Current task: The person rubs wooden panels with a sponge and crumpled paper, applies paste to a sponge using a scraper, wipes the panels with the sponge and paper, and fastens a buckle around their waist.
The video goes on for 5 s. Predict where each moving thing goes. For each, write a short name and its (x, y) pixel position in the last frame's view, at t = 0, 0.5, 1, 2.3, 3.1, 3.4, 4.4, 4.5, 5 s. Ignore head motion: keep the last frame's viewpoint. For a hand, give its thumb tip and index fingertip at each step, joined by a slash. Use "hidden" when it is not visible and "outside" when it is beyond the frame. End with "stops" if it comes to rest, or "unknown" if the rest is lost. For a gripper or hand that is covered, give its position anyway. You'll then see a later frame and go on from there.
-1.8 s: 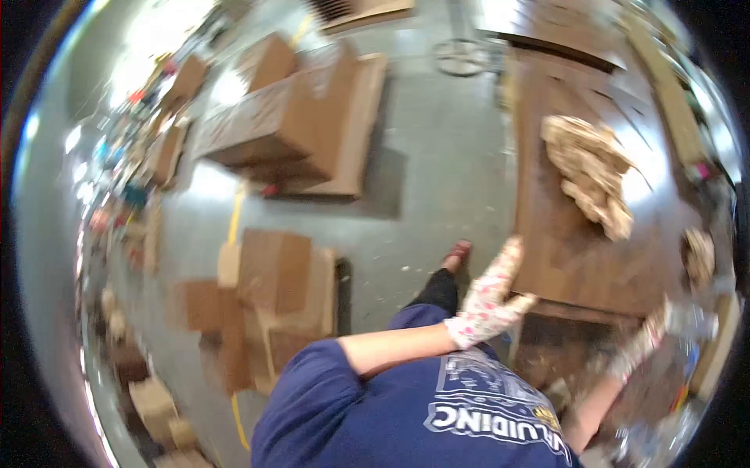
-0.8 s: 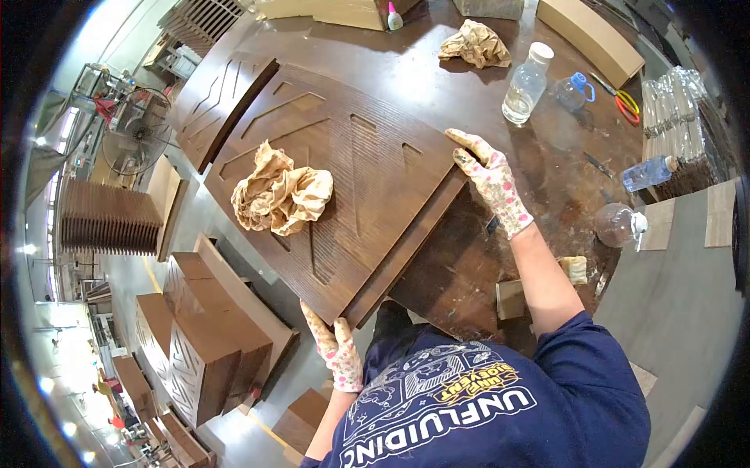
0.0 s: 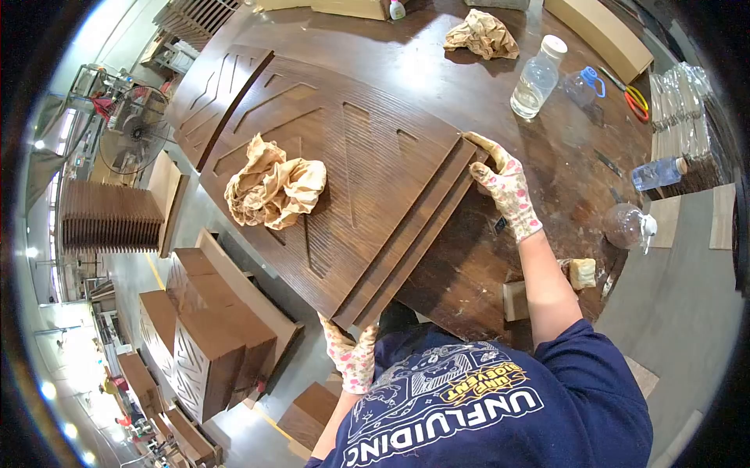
stack of brown grooved wooden panels: (340, 193) (344, 195) (345, 202) (359, 210) (343, 202) (346, 204) (361, 218) stops
left hand: (376, 324)/(322, 305) (364, 319)/(331, 305) (376, 320)/(339, 303) (386, 317)/(344, 305) (386, 314)/(348, 291) (387, 315)/(356, 295) (385, 325)/(357, 316) (378, 324)/(348, 316) (380, 336)/(359, 318)
right hand: (467, 165)/(469, 138) (460, 163)/(473, 143) (466, 173)/(472, 145) (471, 191)/(478, 166) (473, 189)/(478, 168) (476, 191)/(479, 171) (477, 208)/(487, 179) (477, 211)/(487, 179) (474, 239)/(491, 205)

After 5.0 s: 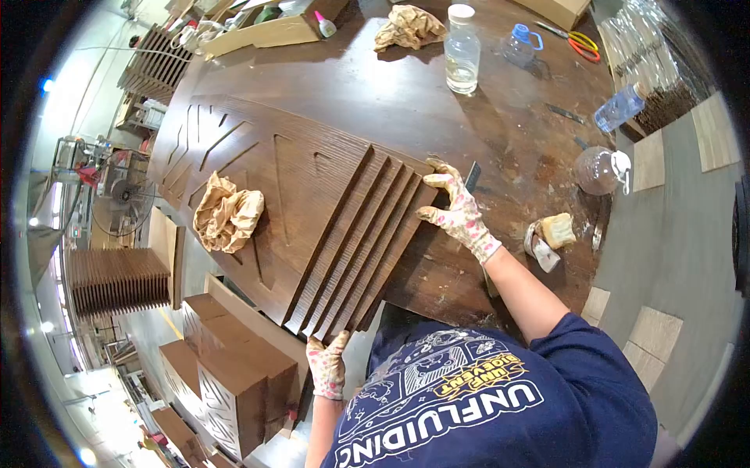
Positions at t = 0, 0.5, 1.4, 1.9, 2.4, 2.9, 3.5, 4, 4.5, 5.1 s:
stack of brown grooved wooden panels: (305, 222) (306, 209) (304, 212) (299, 217) (300, 220) (300, 223) (306, 225) (302, 224) (304, 220) (288, 210)
left hand: (347, 331)/(328, 318) (357, 321)/(330, 320) (348, 318)/(339, 323) (338, 319)/(314, 309) (302, 314)/(312, 316) (277, 310)/(296, 298) (281, 321)/(300, 304) (385, 352)/(385, 334) (396, 296)/(370, 272) (390, 298)/(363, 271)
right hand: (416, 217)/(427, 180) (413, 182)/(427, 160) (404, 181)/(422, 162) (408, 188)/(424, 162) (411, 197)/(425, 184) (414, 212)/(421, 205) (371, 246)/(370, 246) (376, 245)/(378, 248) (374, 244)/(378, 249) (350, 226)/(355, 230)

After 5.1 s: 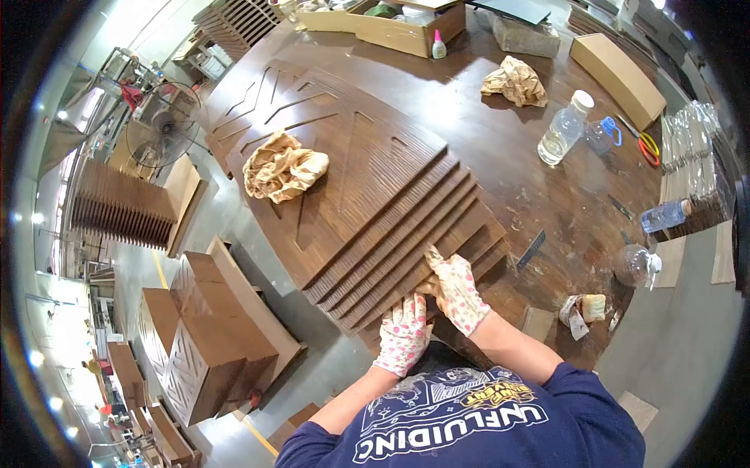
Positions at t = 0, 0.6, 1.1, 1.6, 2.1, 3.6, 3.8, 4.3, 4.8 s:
left hand: (430, 327)/(416, 295) (420, 346)/(434, 332) (363, 328)/(336, 312) (360, 328)/(340, 313) (321, 308)/(305, 290) (381, 350)/(341, 326) (379, 344)/(346, 325) (375, 341)/(349, 321) (386, 345)/(345, 323)
right hand: (428, 249)/(429, 255) (444, 273)/(442, 289) (478, 224)/(484, 206) (487, 226)/(489, 216) (474, 175)/(469, 173) (486, 263)/(497, 223) (485, 255)/(497, 225) (482, 260)/(496, 226) (481, 267)/(494, 226)

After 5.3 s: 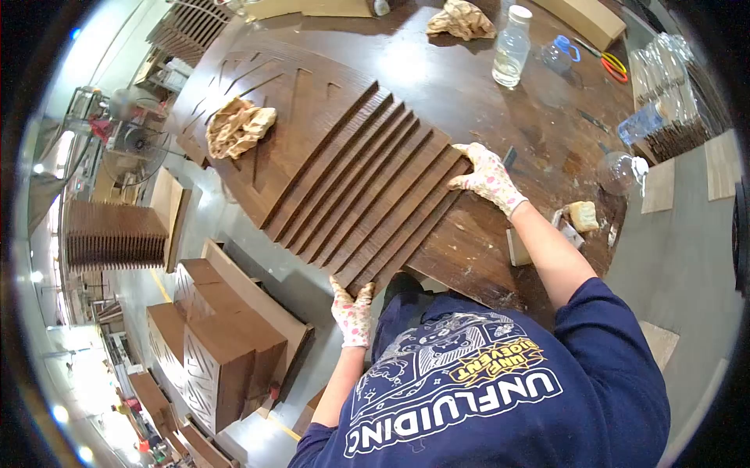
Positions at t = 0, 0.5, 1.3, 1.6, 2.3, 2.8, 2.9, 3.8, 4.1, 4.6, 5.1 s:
stack of brown grooved wooden panels: (322, 167) (327, 166) (320, 155) (321, 144) stops
brown-stained yellow sponge: (582, 215) (582, 215) (582, 215) (582, 215) (587, 215) (596, 199) (590, 181) (569, 178) (585, 177) (586, 179) (600, 176)
thin metal scraper blade: hidden hidden hidden hidden hidden (613, 234) (613, 234) (613, 234) (613, 234) (633, 222) (634, 177)
left hand: (369, 285)/(330, 274) (365, 296)/(337, 270) (362, 147)/(377, 116) (366, 141)/(383, 109) (438, 148)/(454, 122) (603, 212)/(602, 166) (600, 195)/(595, 159) (578, 183)/(573, 163) (592, 182)/(587, 162) (593, 182)/(589, 164) (607, 179)/(602, 163)
right hand: (450, 184)/(455, 149) (454, 171)/(462, 135) (437, 163)/(463, 144) (436, 160)/(462, 144) (583, 223)/(595, 211) (612, 205)/(606, 194) (651, 189)/(654, 178) (648, 119)/(652, 110) (657, 187)/(658, 185) (633, 233)/(632, 237) (648, 183)/(645, 177)

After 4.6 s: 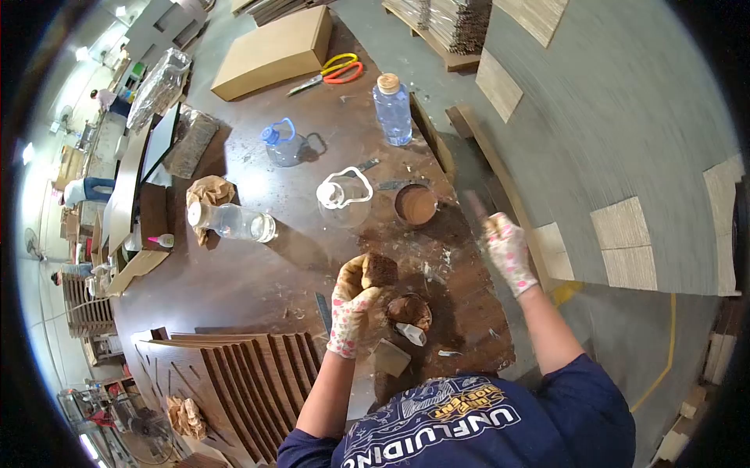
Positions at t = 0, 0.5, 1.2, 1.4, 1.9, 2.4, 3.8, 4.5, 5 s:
brown-stained yellow sponge: (379, 270) (387, 252) (397, 238) (390, 246) (407, 258) (393, 253) (390, 249) (404, 267) (411, 263)
thin metal scraper blade: (478, 212) (421, 208) (419, 214) (417, 254) (413, 263) (432, 209) (423, 268) (438, 243) (422, 266)
left hand: (376, 287)/(368, 257) (386, 266)/(378, 239) (389, 251)/(390, 228) (383, 256)/(388, 234) (404, 283)/(398, 237) (390, 272)/(380, 242) (388, 273)/(380, 235) (406, 287)/(387, 243) (412, 285)/(392, 241)
right hand: (486, 224)/(489, 225) (441, 194)/(435, 189) (456, 233)/(445, 217) (459, 260)/(441, 248) (453, 258)/(439, 257) (463, 212)/(457, 204) (461, 271)/(452, 267) (467, 237)/(458, 235) (450, 256)/(441, 255)

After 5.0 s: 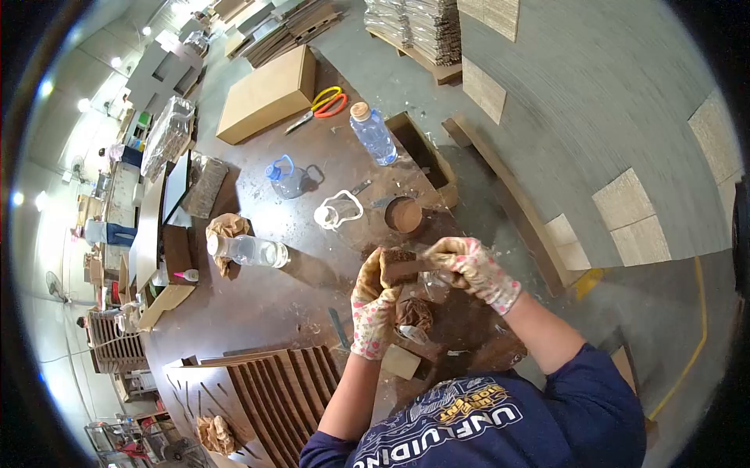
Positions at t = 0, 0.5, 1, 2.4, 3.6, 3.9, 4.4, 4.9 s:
brown-stained yellow sponge: (398, 266) (381, 269) (390, 266) (357, 296) (337, 323) (343, 328) (323, 373) (331, 439)
clear plastic bottle top with white cap and handle: (337, 218) (337, 218) (337, 218) (337, 218) (326, 194) (391, 210) (397, 221) (397, 221)
thin metal scraper blade: (410, 268) (414, 245) (389, 280) (460, 221) (426, 266) (426, 266) hidden hidden
left hand: (399, 284)/(381, 249) (381, 286)/(373, 258) (385, 284)/(383, 260) (357, 314)/(344, 286) (339, 340)/(327, 316) (343, 345)/(333, 319) (326, 395)/(313, 352) (328, 466)/(316, 421)
right hand: (434, 256)/(427, 256) (445, 248)/(437, 240) (432, 288)/(409, 283) (477, 234)/(473, 216) (310, 183)/(302, 166) (379, 196)/(369, 178) (352, 327)/(340, 320) (330, 421)/(324, 427)

